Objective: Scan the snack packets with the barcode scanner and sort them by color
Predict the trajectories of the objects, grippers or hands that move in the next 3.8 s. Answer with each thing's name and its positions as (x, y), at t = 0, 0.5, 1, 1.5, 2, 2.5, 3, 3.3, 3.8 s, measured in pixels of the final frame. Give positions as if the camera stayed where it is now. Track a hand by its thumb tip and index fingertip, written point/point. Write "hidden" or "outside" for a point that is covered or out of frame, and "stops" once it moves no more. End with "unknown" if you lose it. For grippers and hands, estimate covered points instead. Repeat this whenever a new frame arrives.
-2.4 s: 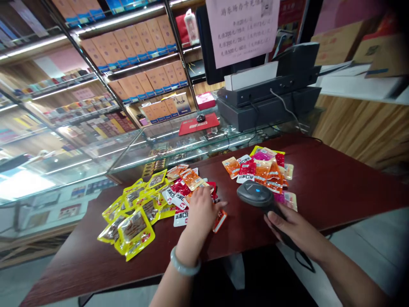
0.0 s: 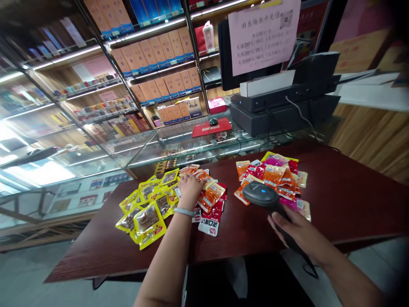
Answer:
gray barcode scanner: (269, 204) (262, 204) (265, 199) (257, 203) (259, 201) (256, 203) (252, 208) (258, 202) (252, 204)
orange snack packet: (203, 177) (213, 171) (233, 169) (252, 181) stops
orange snack packet: (211, 195) (211, 195) (211, 195) (220, 192) (230, 180) (229, 174) stops
red and white snack packet: (211, 219) (211, 219) (211, 219) (211, 219) (211, 219) (211, 219) (219, 205) (229, 190) (232, 186)
left hand: (205, 179)/(192, 177) (212, 172)/(202, 164) (229, 172)/(217, 162) (215, 201)/(205, 194) (227, 192)/(222, 184) (213, 213)/(201, 209) (220, 209)/(209, 202) (228, 191)/(221, 185) (218, 203)/(210, 199)
right hand: (271, 212)/(271, 219) (264, 211)/(266, 219) (266, 206)/(264, 210) (259, 211)/(260, 217) (260, 208)/(261, 214) (257, 212)/(258, 219) (254, 218)/(251, 219) (259, 210)/(260, 218) (254, 213)/(256, 218)

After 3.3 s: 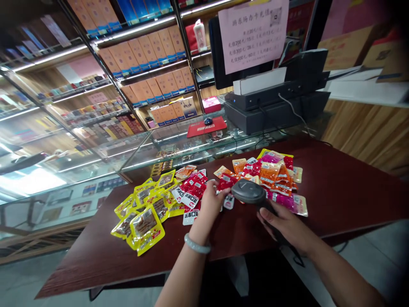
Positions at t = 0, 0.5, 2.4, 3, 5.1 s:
red and white snack packet: (216, 192) (216, 194) (234, 191) stops
red and white snack packet: hidden (199, 182) hidden (219, 180) (237, 174)
left hand: (226, 191)/(218, 185) (216, 203)/(208, 199) unknown

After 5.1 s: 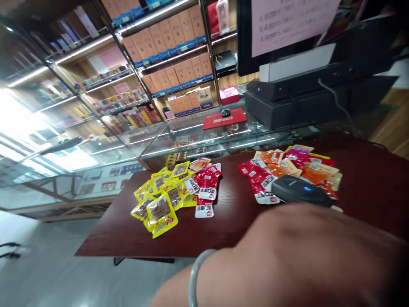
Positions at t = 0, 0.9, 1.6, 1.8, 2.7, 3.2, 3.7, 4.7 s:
gray barcode scanner: hidden (236, 173) (243, 176) (244, 173) (243, 175) (241, 176) (246, 170) (244, 172)
red and white snack packet: (208, 188) (208, 188) (211, 186) (212, 180) (254, 164) hidden hidden hidden
red and white snack packet: hidden hidden hidden hidden (204, 176) (212, 176) (239, 189) (239, 189)
red and white snack packet: hidden hidden hidden hidden hidden hidden (214, 174) (225, 177)

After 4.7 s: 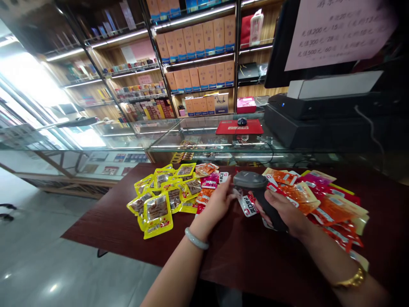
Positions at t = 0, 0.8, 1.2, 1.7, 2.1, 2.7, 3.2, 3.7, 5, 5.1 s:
red and white snack packet: (235, 190) (244, 193) (244, 193) (244, 193) (244, 193) hidden hidden hidden hidden hidden
magenta snack packet: (210, 181) (210, 181) (214, 180) (226, 188) (226, 183) (246, 194) stops
orange snack packet: (204, 196) hidden hidden hidden hidden (218, 193) (221, 191) (224, 187) (272, 193) (272, 193)
left hand: (230, 193)/(229, 178) (221, 186)/(213, 183) (220, 189)/(217, 183) (228, 196)/(216, 187) (217, 188)/(214, 184) (219, 193)/(216, 182) (220, 200)/(210, 190) (225, 195)/(216, 186) unknown
right hand: (263, 191)/(256, 198) (259, 193)/(256, 201) (258, 194)/(255, 201) (261, 191)/(260, 205) (262, 189)/(263, 204) (263, 189)/(262, 203) (258, 193)/(260, 206) (260, 192)/(261, 206) (260, 190)/(260, 202) (261, 190)/(260, 202)

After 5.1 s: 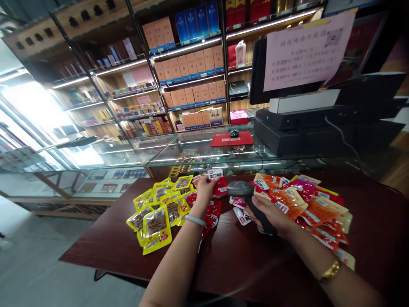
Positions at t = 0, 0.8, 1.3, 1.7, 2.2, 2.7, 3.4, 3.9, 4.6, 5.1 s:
gray barcode scanner: (248, 197) (243, 205) (244, 203) (245, 202) (243, 205) (252, 197) (243, 205) (245, 202) (249, 195) (249, 194)
red and white snack packet: (217, 182) (251, 188) (251, 188) (251, 188) (251, 188) hidden hidden hidden hidden hidden
red and white snack packet: (210, 220) (201, 224) (213, 206) (237, 210) stops
red and white snack packet: (215, 208) (215, 208) (215, 208) (212, 211) (216, 213) (237, 208) (228, 227) stops
red and white snack packet: hidden (199, 197) (199, 197) (199, 197) (199, 197) (199, 197) (212, 196) (223, 185) (255, 185) (255, 185)
orange snack packet: hidden (208, 181) (208, 181) (208, 181) (208, 181) (208, 181) (208, 181) (208, 181) (215, 180) (219, 181)
left hand: (221, 177)/(219, 178) (201, 234)/(192, 230) (215, 215)/(207, 210) (212, 217)/(201, 212) (215, 222)/(205, 213) (229, 202)/(223, 190) (204, 191)/(202, 195) (217, 183)/(216, 187) (213, 184)/(206, 180) (217, 183)/(213, 181)
right hand: (252, 197)/(253, 208) (247, 203)/(248, 217) (250, 204)/(247, 216) (250, 202)/(249, 215) (247, 205)/(250, 219) (258, 196)/(253, 210) (249, 204)/(249, 219) (252, 203)/(247, 215) (254, 196)/(252, 209) (254, 195)/(255, 210)

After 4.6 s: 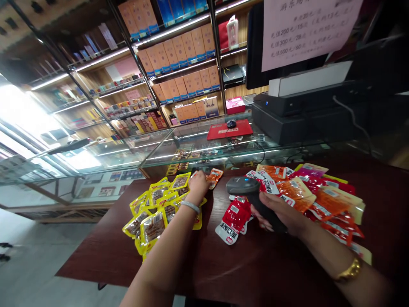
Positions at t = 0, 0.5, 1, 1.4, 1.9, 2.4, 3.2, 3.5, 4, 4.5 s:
gray barcode scanner: (252, 193) (252, 192) (253, 192) (252, 192) (251, 193) (251, 193) (256, 198) (243, 224) (239, 224) (270, 229)
orange snack packet: (214, 177) (218, 179) (216, 175) (239, 199) hidden hidden hidden hidden hidden hidden
orange snack packet: (197, 179) (197, 179) (197, 179) (197, 179) (214, 189) (213, 184) (249, 207) hidden hidden hidden
yellow snack packet: hidden hidden hidden hidden hidden hidden (183, 198) (193, 201) (204, 201) hidden
left hand: (213, 180)/(204, 177) (217, 179)/(212, 178) (211, 175)/(206, 179) (229, 175)/(224, 171) (217, 189)/(219, 181) (212, 180)/(206, 177) (216, 198)/(209, 184) (191, 207)/(181, 202) (205, 208)/(194, 203) unknown
right hand: (258, 194)/(257, 207) (257, 193)/(259, 209) (256, 192)/(259, 206) (256, 193)/(258, 208) (256, 194)/(257, 208) (256, 194)/(257, 208) (261, 200)/(264, 213) (247, 229)/(251, 242) (241, 230)/(244, 243) (273, 242)/(269, 245)

